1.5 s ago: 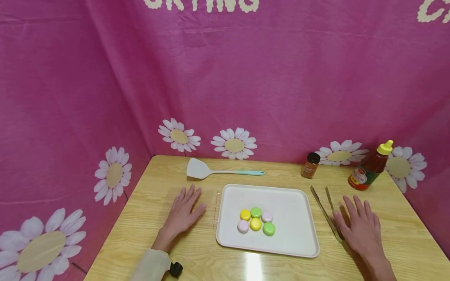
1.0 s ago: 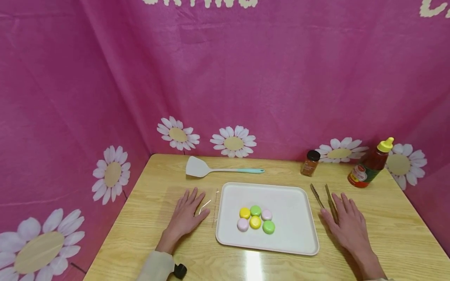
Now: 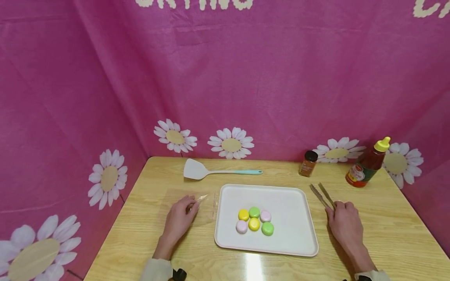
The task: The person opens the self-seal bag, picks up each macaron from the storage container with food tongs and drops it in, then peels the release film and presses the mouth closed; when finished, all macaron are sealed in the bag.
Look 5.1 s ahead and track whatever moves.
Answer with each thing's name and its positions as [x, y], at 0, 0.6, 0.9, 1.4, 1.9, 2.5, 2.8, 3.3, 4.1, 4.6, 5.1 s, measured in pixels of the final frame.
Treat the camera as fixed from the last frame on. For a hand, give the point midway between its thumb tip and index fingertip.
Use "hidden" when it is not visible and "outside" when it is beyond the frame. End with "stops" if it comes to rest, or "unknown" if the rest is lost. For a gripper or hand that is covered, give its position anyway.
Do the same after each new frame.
metal food tongs: [328, 204] [316, 203] [302, 218] [292, 230] [289, 236] [286, 234] [285, 235] [285, 234] [280, 207] [247, 205] [226, 210]
green macaron: [267, 229] [267, 229] [267, 229] [267, 229] [267, 229] [267, 229] [267, 228] [266, 228] [260, 199] [229, 201] [209, 208]
right hand: [330, 205] [316, 203] [304, 217] [296, 233] [294, 236] [294, 238] [293, 238] [293, 236] [287, 210] [256, 206] [239, 211]

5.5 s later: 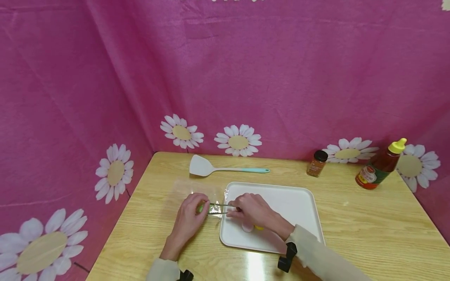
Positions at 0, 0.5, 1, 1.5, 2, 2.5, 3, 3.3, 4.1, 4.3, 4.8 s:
metal food tongs: [221, 209] [217, 208] [213, 209] [211, 208] [207, 207] [210, 206] [229, 212] [255, 207] [296, 223] stops
green macaron: [201, 208] [200, 208] [193, 208] [185, 209] [177, 210] [170, 213] stops
right hand: [235, 212] [228, 211] [222, 211] [220, 212] [215, 210] [216, 208] [239, 211] [262, 210] [301, 226] stops

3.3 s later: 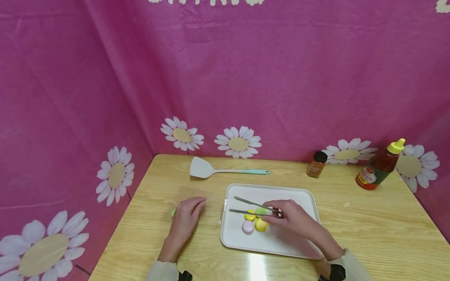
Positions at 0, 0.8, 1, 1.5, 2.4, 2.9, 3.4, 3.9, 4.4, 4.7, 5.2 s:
metal food tongs: [255, 208] [296, 224] [296, 225] [297, 226] [297, 225] [298, 218] [294, 211] [285, 206] [253, 206] [233, 206] [218, 202]
pale pink macaron: [273, 217] [273, 217] [273, 217] [272, 218] [274, 217] [274, 208] [270, 200] [261, 197] [232, 200] [214, 204] hidden
right hand: [262, 211] [301, 227] [301, 230] [302, 229] [301, 227] [302, 219] [300, 212] [291, 207] [261, 205] [243, 205] [227, 202]

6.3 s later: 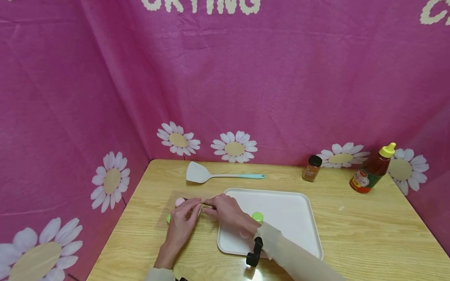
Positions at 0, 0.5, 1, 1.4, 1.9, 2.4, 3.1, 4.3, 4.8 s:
metal food tongs: [205, 205] [202, 205] [204, 206] [209, 211] [236, 216] [276, 223] [282, 238] [278, 236] [278, 237]
right hand: [205, 206] [205, 207] [205, 207] [217, 212] [242, 216] [281, 224] [285, 238] [285, 239] [288, 243]

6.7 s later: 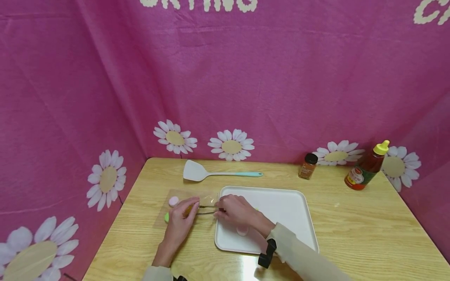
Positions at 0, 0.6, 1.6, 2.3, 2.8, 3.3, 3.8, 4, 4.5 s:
metal food tongs: [208, 210] [203, 210] [237, 211] [271, 216] [274, 221] stops
right hand: [221, 211] [215, 211] [249, 213] [279, 219] [282, 224] stops

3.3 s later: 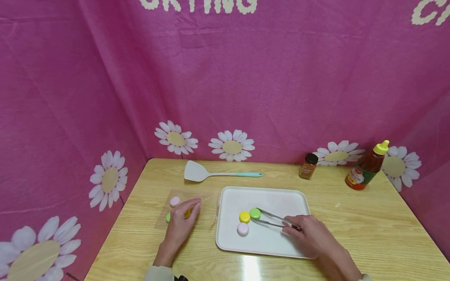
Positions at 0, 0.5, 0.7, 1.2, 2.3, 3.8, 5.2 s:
metal food tongs: [275, 221] [274, 220] [273, 219] [275, 221] [237, 208] [209, 204] [261, 226]
green macaron: [255, 213] [255, 213] [255, 213] [255, 214] [218, 204] [188, 198] [188, 198]
right hand: [282, 222] [283, 225] [281, 225] [282, 223] [250, 211] [219, 207] [267, 227]

